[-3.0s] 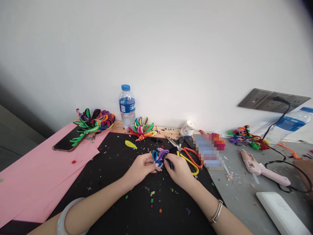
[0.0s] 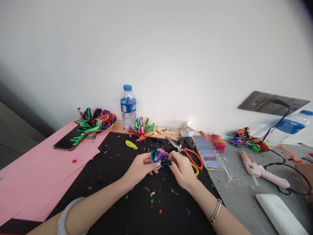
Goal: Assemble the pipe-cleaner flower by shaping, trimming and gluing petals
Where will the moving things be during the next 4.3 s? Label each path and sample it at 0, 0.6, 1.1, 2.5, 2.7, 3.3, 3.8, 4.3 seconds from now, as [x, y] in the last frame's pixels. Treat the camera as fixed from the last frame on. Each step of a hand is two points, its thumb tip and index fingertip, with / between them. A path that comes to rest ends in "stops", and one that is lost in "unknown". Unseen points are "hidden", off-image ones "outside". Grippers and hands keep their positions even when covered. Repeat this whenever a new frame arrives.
blue and purple pipe-cleaner flower: [159, 157] [162, 164] [161, 165] [163, 167] [163, 167] [164, 174] [163, 174] [163, 176]
left hand: [161, 163]/[161, 162] [163, 167]/[162, 172] [163, 168]/[161, 172] [163, 170]/[163, 173] [162, 165]/[162, 170] [163, 172]/[161, 177] [163, 169]/[161, 176] [163, 171]/[160, 179]
right hand: [169, 161]/[170, 164] [167, 161]/[168, 166] [166, 162]/[167, 168] [166, 161]/[168, 169] [166, 163]/[167, 168] [164, 165]/[167, 168] [166, 163]/[169, 170] [166, 162]/[168, 168]

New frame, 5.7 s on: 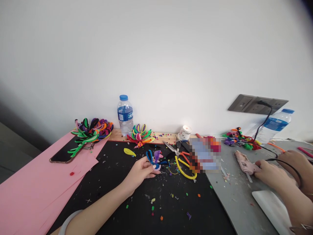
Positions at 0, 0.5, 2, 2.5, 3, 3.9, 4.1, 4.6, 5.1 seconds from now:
pink hot glue gun: [248, 165] [248, 165] [181, 167] [178, 169] stops
right hand: [257, 171]/[254, 166] [252, 169]/[253, 164] [183, 175]/[181, 174] [181, 175]/[183, 178] [180, 175]/[179, 176] [180, 175]/[181, 178] [180, 175]/[181, 179] [180, 176]/[181, 179] [179, 175]/[179, 177]

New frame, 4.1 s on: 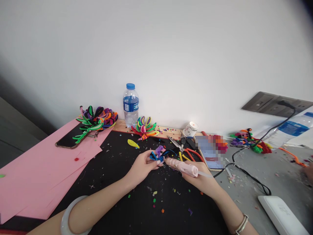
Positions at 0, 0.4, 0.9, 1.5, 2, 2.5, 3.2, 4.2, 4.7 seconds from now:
blue and purple pipe-cleaner flower: [159, 155] [159, 155] [160, 155] [159, 155] [158, 151] [156, 150] [155, 149] [150, 147] [152, 150]
pink hot glue gun: [182, 166] [182, 167] [183, 166] [187, 164] [190, 168] [223, 151] [241, 162] [245, 167] [245, 167]
black pipe-cleaner petal: [174, 150] [174, 150] [174, 150] [174, 150] [174, 150] [174, 150] [174, 150] [175, 150] [181, 146]
left hand: [162, 161]/[161, 157] [162, 160]/[161, 157] [161, 161]/[162, 156] [161, 159]/[161, 156] [158, 155]/[160, 153] [157, 153]/[158, 152] [156, 153]/[157, 152] [155, 150]/[154, 148] [157, 153]/[157, 151]
right hand: [184, 172]/[185, 176] [184, 172]/[185, 176] [184, 171]/[182, 173] [186, 168]/[185, 170] [191, 173]/[190, 175] [219, 157]/[220, 153] [239, 166]/[244, 164] [177, 151]/[176, 149] [182, 149]/[180, 145]

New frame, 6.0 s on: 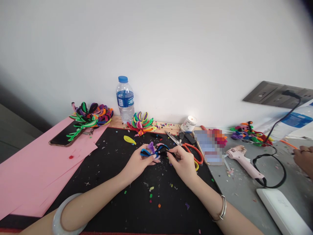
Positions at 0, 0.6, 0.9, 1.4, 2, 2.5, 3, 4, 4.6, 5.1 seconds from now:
left hand: [158, 154]/[156, 150] [158, 154]/[156, 151] [158, 154]/[155, 152] [158, 154]/[155, 152] [158, 155]/[157, 153] [159, 156]/[158, 154] [160, 158]/[158, 156] [160, 156]/[157, 156] [160, 157]/[156, 157] [159, 157]/[155, 157]
right hand: [169, 153]/[170, 155] [169, 153]/[170, 157] [168, 154]/[169, 158] [168, 155]/[168, 156] [164, 155]/[165, 162] [164, 155]/[164, 163] [164, 157]/[166, 166] [164, 153]/[165, 162] [166, 153]/[167, 163] [166, 152]/[170, 162]

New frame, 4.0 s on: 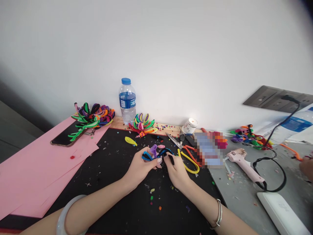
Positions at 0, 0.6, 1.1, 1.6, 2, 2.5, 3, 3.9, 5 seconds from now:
left hand: [162, 158]/[158, 157] [161, 159]/[157, 159] [160, 159]/[156, 159] [160, 158]/[155, 158] [159, 155]/[158, 153] [161, 158]/[162, 152] [159, 156]/[162, 158] [159, 153]/[162, 155] [157, 153]/[162, 148]
right hand: [166, 154]/[167, 164] [167, 155]/[168, 165] [168, 154]/[172, 164] [168, 154]/[173, 163] [168, 156]/[171, 160] [169, 155]/[172, 162] [169, 156]/[168, 162] [168, 156]/[170, 163] [165, 159]/[161, 160]

